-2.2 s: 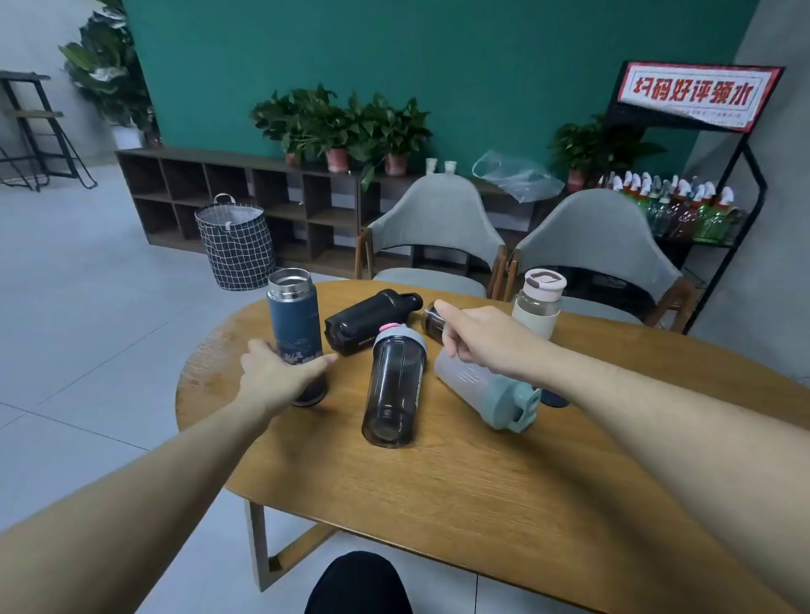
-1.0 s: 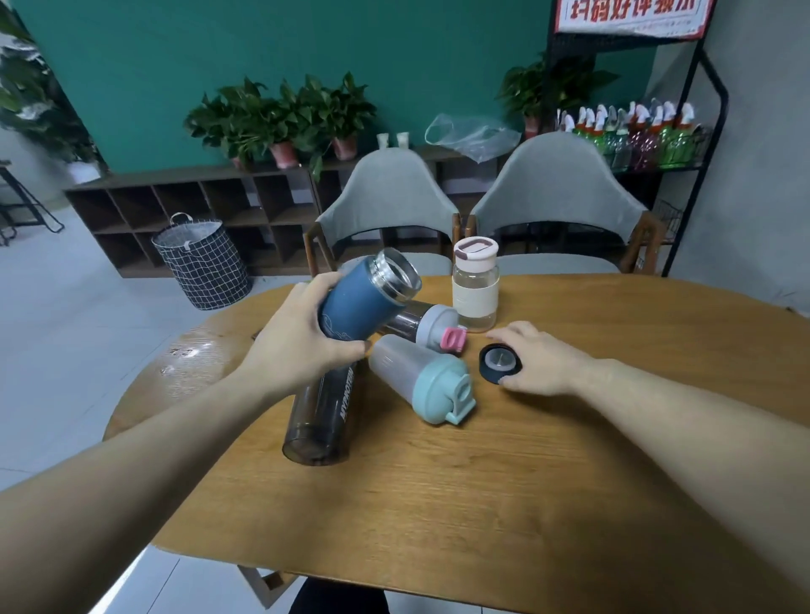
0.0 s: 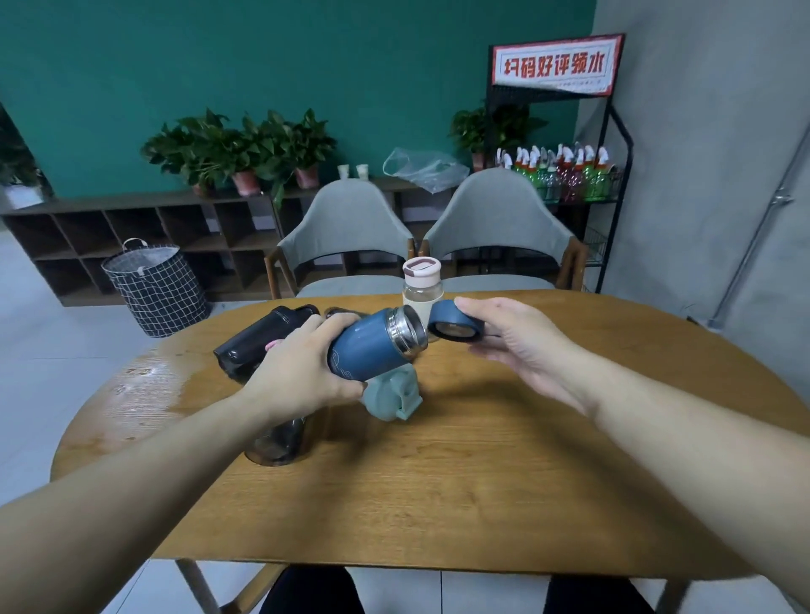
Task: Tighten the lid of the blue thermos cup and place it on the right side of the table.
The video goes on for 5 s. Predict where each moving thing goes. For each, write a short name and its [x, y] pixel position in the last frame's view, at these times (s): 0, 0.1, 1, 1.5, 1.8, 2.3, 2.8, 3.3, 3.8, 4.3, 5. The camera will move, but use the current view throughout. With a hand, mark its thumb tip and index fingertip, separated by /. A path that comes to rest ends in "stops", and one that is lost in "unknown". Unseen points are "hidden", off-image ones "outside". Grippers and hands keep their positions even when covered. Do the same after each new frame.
blue patterned thermos: [348, 356] [344, 361] [339, 372] [348, 374] [360, 376] [368, 371] [375, 373] [399, 347] [455, 325] [499, 356] [513, 376]
blue thermos lid: [454, 322] [453, 319] [423, 357] [429, 363] [446, 373] [455, 367] [462, 375] [492, 345] [523, 279] [563, 286] [552, 307]
frosted shaker with light blue lid: [387, 391] [387, 391] [387, 391] [387, 391] [387, 391] [387, 391] [387, 391] [387, 391] [387, 391] [387, 391] [387, 373]
left hand: [371, 389]/[366, 318] [369, 398]/[366, 322] [361, 408]/[366, 331] [369, 409]/[377, 337] [380, 412]/[390, 342] [387, 410]/[398, 337] [396, 411]/[409, 338] [411, 387]/[420, 314] [480, 357]/[464, 291] [382, 349]/[407, 312] [392, 404]/[418, 341]
right hand: [455, 304]/[459, 312] [456, 310]/[468, 304] [419, 342]/[412, 320] [434, 399]/[411, 338] [439, 328]/[440, 343] [445, 378]/[451, 340] [452, 407]/[437, 338] [478, 308]/[481, 329] [445, 329]/[456, 312] [501, 331]/[505, 322] [501, 361]/[511, 341]

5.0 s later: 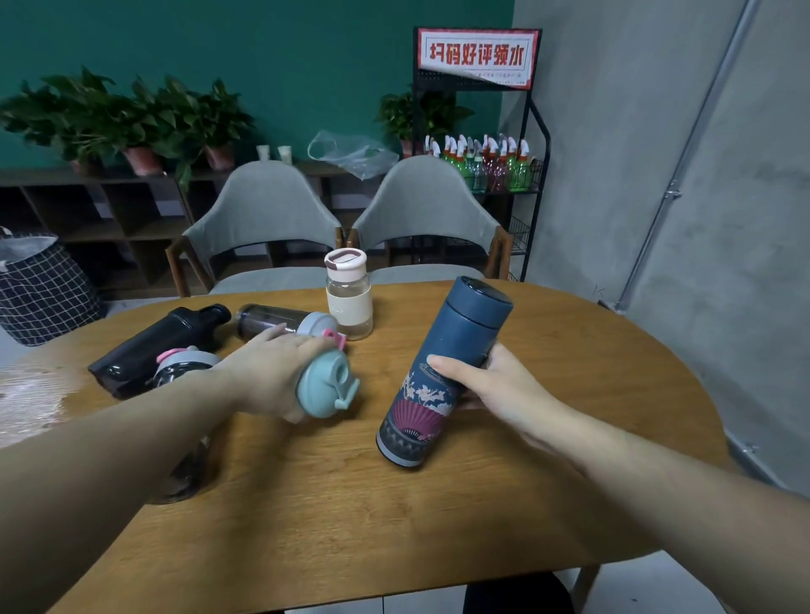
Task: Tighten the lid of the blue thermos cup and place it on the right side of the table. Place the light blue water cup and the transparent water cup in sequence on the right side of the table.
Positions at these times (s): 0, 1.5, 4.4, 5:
blue patterned thermos: [442, 377] [590, 268] [595, 253] [595, 253]
blue thermos lid: [480, 303] [600, 222] stops
frosted shaker with light blue lid: [310, 379] [546, 279] [534, 278] [534, 278]
clear bottle with white sleeve and pale pink lid: [349, 295] [349, 295] [383, 286] [589, 308]
smoky shaker with gray lid and pink flip cap: [289, 325] [289, 325] [317, 309] [498, 307]
left hand: [313, 416]/[342, 342] [571, 277]/[523, 251] [316, 343]/[331, 284] [528, 331]/[501, 274]
right hand: [429, 363]/[440, 339] [571, 262]/[590, 244] [360, 286]/[390, 257] [565, 310]/[594, 274]

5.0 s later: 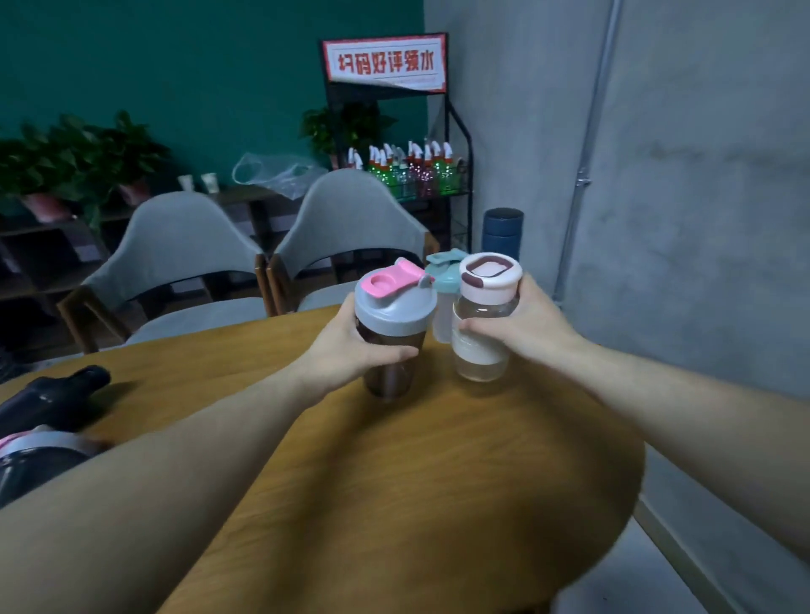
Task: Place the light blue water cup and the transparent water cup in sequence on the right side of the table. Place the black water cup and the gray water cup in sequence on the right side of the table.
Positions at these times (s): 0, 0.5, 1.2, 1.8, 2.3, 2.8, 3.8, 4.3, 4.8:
clear bottle with white sleeve and pale pink lid: [485, 318] [542, 319] [531, 314] [533, 299] stops
smoky shaker with gray lid and pink flip cap: [392, 329] [471, 319] [478, 317] [474, 308] stops
MYPROTEIN shaker with gray lid and pink loop: [38, 466] [38, 466] [38, 466] [38, 466] [38, 466] outside outside outside [181, 431]
black shaker bottle: [48, 401] [48, 401] [48, 401] [48, 401] [48, 401] [48, 401] [69, 415] [158, 389] [357, 358]
left hand: [416, 355]/[389, 293] [504, 325]/[454, 291] [510, 324]/[458, 293] [398, 357]/[370, 334] [129, 469]/[104, 418] [54, 492]/[3, 441] outside outside [246, 408]/[180, 335]
right hand: [456, 324]/[487, 280] [518, 323]/[549, 292] [510, 324]/[544, 282] [463, 329]/[478, 312] [191, 394]/[211, 361] [84, 421]/[112, 390] outside/[52, 400] [58, 407]/[147, 335] [313, 386]/[363, 303]

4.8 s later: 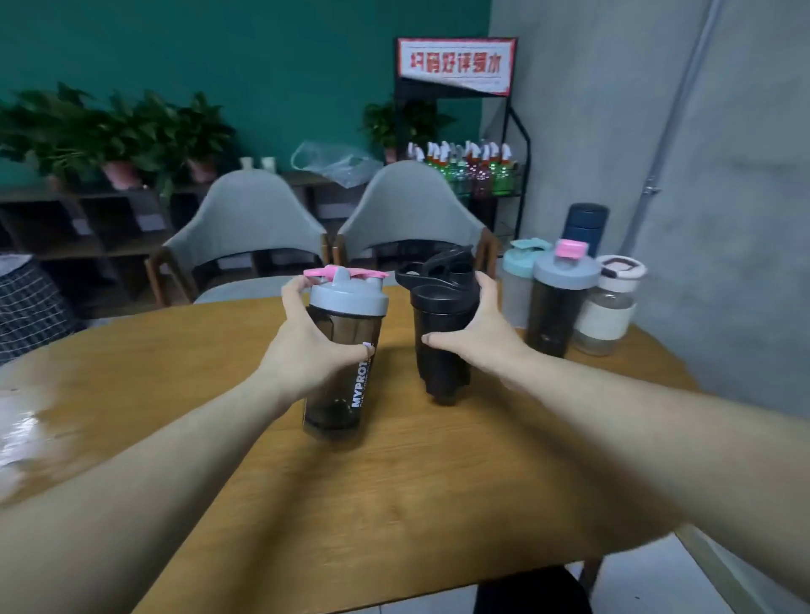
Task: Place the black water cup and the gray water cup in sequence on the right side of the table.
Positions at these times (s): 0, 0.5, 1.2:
MYPROTEIN shaker with gray lid and pink loop: [342, 352] [554, 351] [623, 336]
black shaker bottle: [443, 327] [613, 346] [648, 336]
left hand: [371, 348]/[316, 280] [568, 359]/[508, 277] [657, 346]/[569, 287]
right hand: [423, 339]/[466, 272] [602, 359]/[651, 298] [627, 347]/[692, 296]

